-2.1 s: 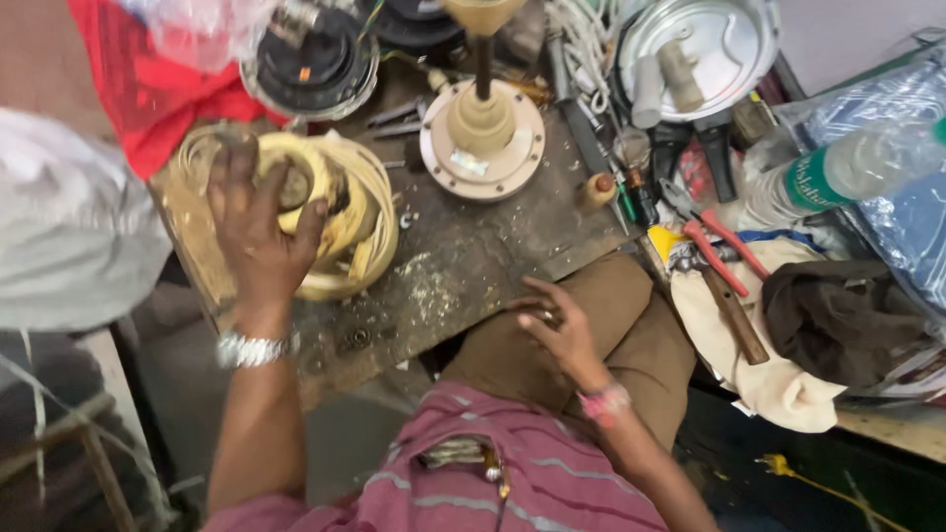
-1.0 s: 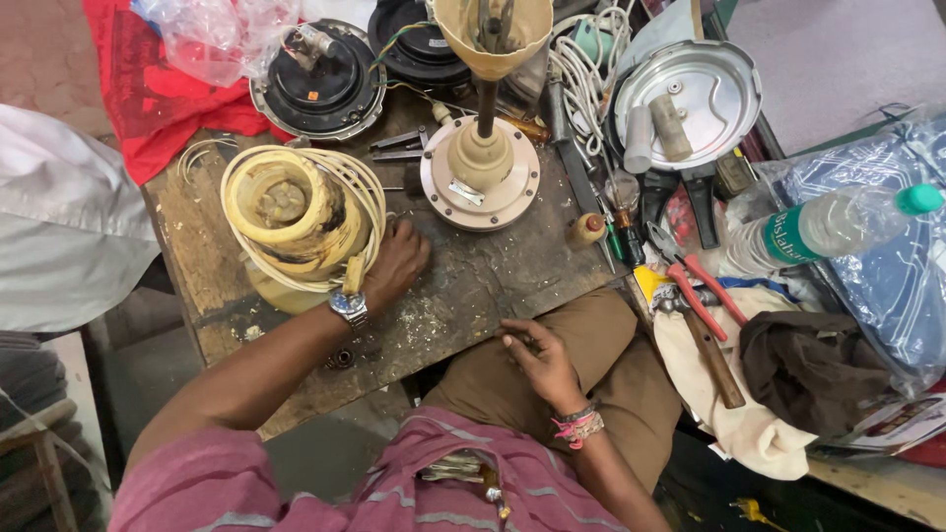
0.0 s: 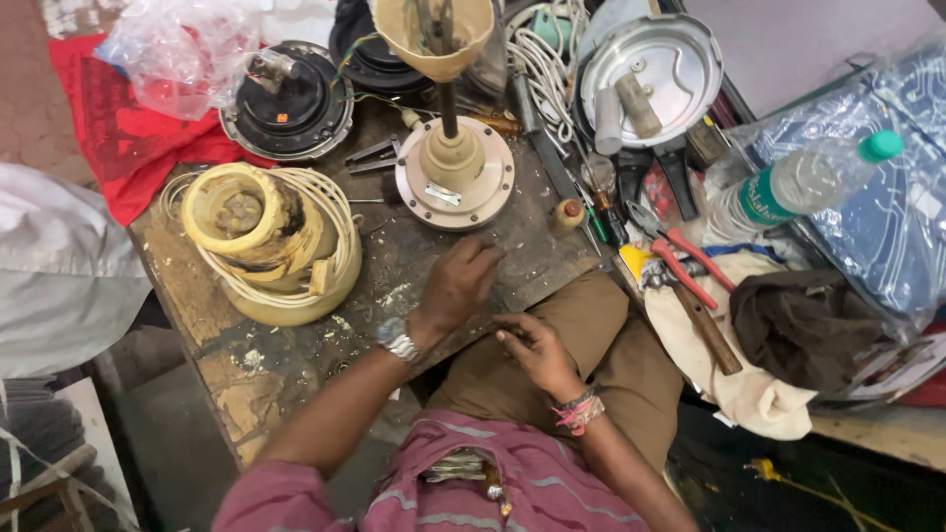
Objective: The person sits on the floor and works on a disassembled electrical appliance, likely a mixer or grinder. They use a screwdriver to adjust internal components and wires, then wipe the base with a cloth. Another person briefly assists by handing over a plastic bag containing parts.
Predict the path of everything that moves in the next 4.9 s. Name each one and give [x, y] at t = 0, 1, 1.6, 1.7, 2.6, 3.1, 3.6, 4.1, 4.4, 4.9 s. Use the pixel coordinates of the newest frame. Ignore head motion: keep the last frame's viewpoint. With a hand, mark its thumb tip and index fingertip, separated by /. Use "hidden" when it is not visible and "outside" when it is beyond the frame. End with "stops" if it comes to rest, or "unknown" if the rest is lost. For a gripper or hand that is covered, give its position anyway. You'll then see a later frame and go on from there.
left hand: [495, 268]/[501, 252] [523, 270]/[523, 262] [509, 301]/[516, 288] [519, 301]/[529, 288] [522, 300]/[529, 294] [515, 301]/[503, 298] [392, 215]/[428, 207] [458, 277]/[493, 284] [437, 245]/[446, 235] [408, 237]/[418, 226]
right hand: [499, 337]/[494, 321] [504, 338]/[498, 321] [497, 353]/[491, 340] [497, 353]/[493, 342] [504, 346]/[498, 338] [508, 340]/[499, 332] [506, 336]/[498, 325] [475, 346]/[457, 300] [488, 336]/[485, 313] [485, 334]/[481, 317]

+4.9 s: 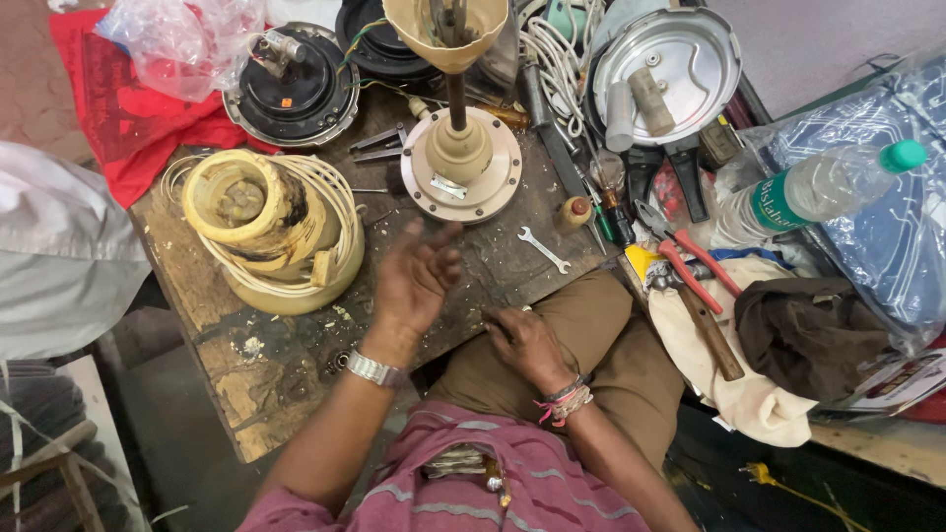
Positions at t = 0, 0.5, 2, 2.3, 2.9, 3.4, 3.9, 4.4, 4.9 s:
cream ceiling fan motor with rod and canopy: [460, 142] [460, 142] [460, 142] [460, 142] [464, 158] [468, 167] [473, 170] stops
black and amber handled screwdriver: [613, 211] [613, 211] [613, 211] [613, 211] [613, 211] [620, 215] [582, 181] [564, 179] [578, 173]
left hand: [415, 228]/[425, 217] [477, 244]/[473, 231] [396, 199]/[400, 201] [401, 137]/[398, 130] [424, 126]/[418, 130] [437, 140]/[435, 132] [455, 132]/[451, 128] [460, 134]/[451, 130] [454, 139]/[447, 130]
right hand: [490, 328]/[486, 310] [492, 328]/[490, 313] [547, 308]/[565, 271] [544, 312]/[549, 275] [619, 261]/[628, 249] [621, 243]/[636, 220] [589, 191]/[608, 140] [573, 192]/[581, 140] [564, 183]/[600, 131]

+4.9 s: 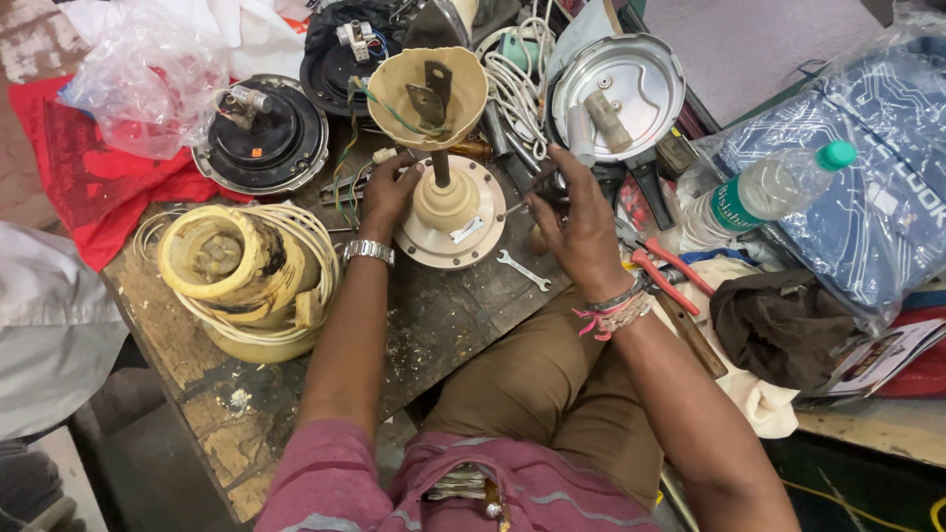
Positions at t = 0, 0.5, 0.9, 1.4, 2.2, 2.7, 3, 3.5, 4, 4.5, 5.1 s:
black and amber handled screwdriver: [540, 191] [536, 184] [527, 190] [517, 181] [531, 171] [539, 184] [522, 169] [530, 141] [527, 149] [520, 157] [528, 127]
left hand: [420, 168]/[412, 160] [418, 169]/[412, 160] [419, 169]/[414, 160] [417, 167]/[414, 156] [401, 182]/[395, 177] [400, 169]/[399, 160] [394, 174]/[396, 168] stops
right hand: [529, 200]/[556, 149] [528, 195]/[556, 144] [513, 198]/[526, 142] [531, 147]/[529, 163] [551, 102]/[547, 130] [564, 128]/[561, 155] [535, 116]/[534, 132] [527, 107]/[538, 84] [515, 121]/[527, 103] [532, 134]/[517, 119] [517, 104]/[513, 121]

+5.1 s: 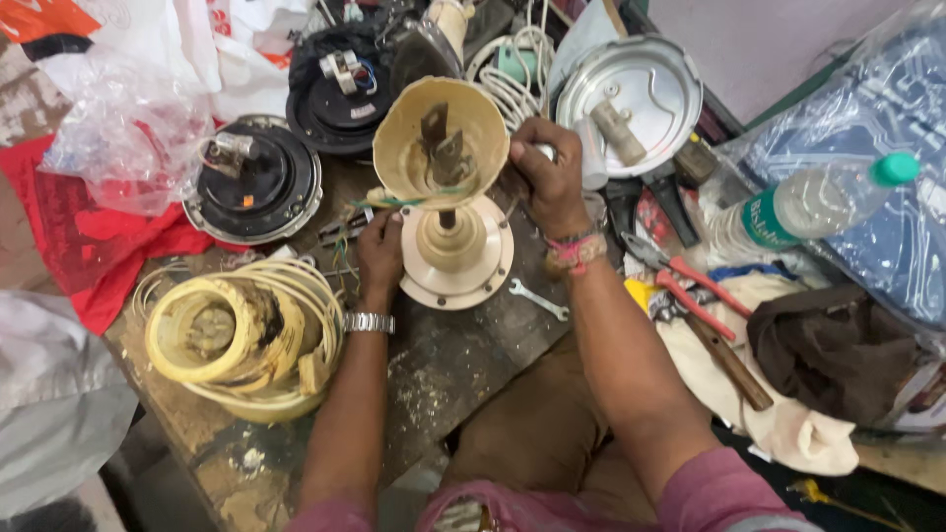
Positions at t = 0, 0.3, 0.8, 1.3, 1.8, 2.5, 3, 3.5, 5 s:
black and amber handled screwdriver: [532, 170] [537, 163] [540, 157] [553, 206] [542, 212] [521, 205] [535, 192] [539, 206] [551, 224]
left hand: [396, 216]/[400, 206] [398, 210]/[402, 201] [399, 215]/[401, 203] [384, 236]/[379, 236] [395, 212]/[397, 200] [396, 210]/[397, 199] [393, 211]/[398, 205] [393, 213]/[401, 202] [391, 203]/[389, 194]
right hand: [518, 146]/[515, 161] [518, 134]/[514, 151] [531, 121]/[526, 133] [560, 135]/[556, 160] [558, 165]/[543, 177] [513, 207]/[504, 217] [523, 146]/[532, 156] [528, 173]/[528, 183] [548, 174]/[546, 189]

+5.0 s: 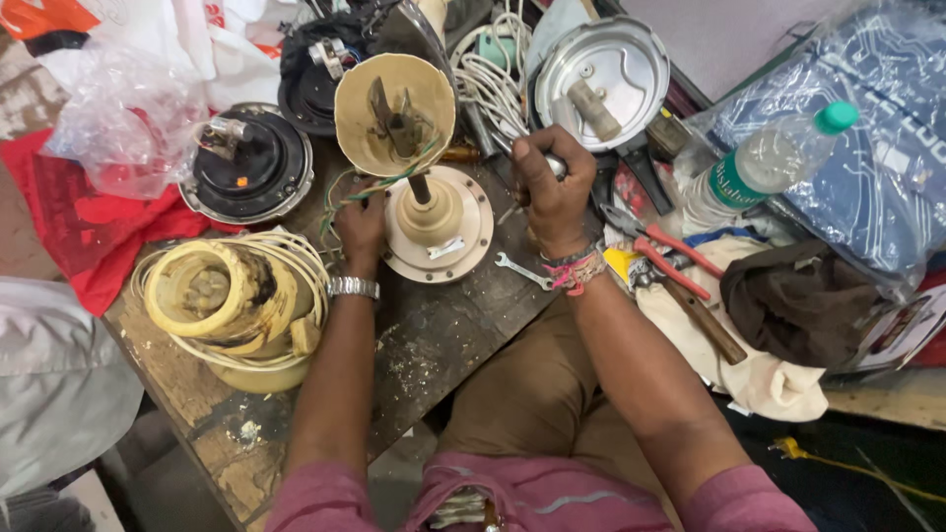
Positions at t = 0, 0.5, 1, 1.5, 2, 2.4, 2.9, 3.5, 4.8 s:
black and amber handled screwdriver: [526, 192] [505, 186] [486, 180] [500, 170] [514, 160] [503, 168] [597, 197] [575, 226] [576, 224]
left hand: [379, 187]/[377, 178] [392, 185]/[393, 176] [393, 186]/[393, 178] [392, 187]/[389, 177] [391, 187]/[387, 176] [388, 189]/[384, 177] [385, 194]/[378, 178] [400, 184]/[403, 162] [495, 358]/[489, 338]
right hand: [520, 143]/[521, 159] [500, 146]/[502, 160] [487, 175]/[475, 179] [475, 173]/[486, 188] [493, 150]/[492, 162] [483, 140]/[485, 155] [618, 194]/[628, 178] [594, 239]/[596, 211] [516, 340]/[510, 323]

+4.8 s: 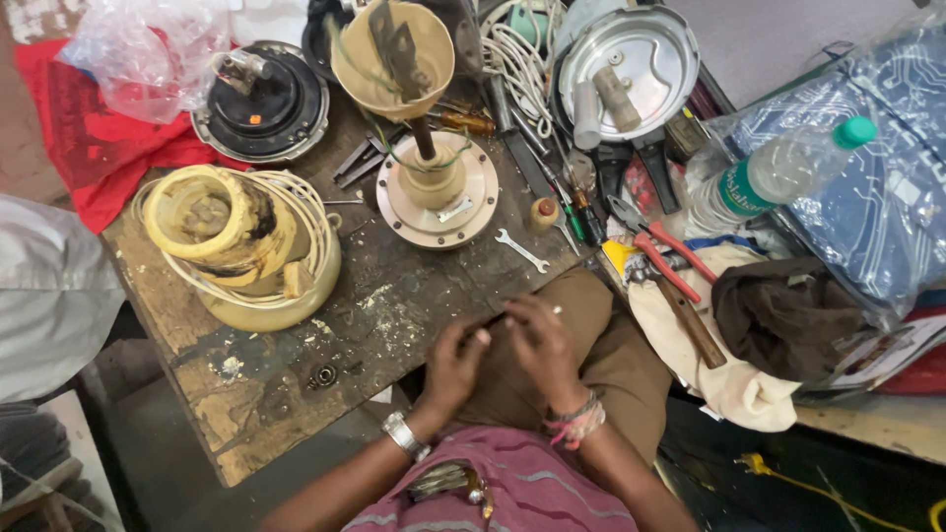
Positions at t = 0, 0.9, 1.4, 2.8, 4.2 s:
small silver spanner: [522, 250] [522, 250] [522, 250] [521, 260] [609, 127]
left hand: [485, 337]/[481, 317] [440, 297]/[371, 230] [521, 366]/[503, 299] [499, 367]/[505, 346] [471, 336]/[472, 302]
right hand: [510, 321]/[507, 302] [602, 289]/[631, 268] [536, 339]/[563, 304] [555, 275]/[553, 268] [619, 136]/[626, 131]

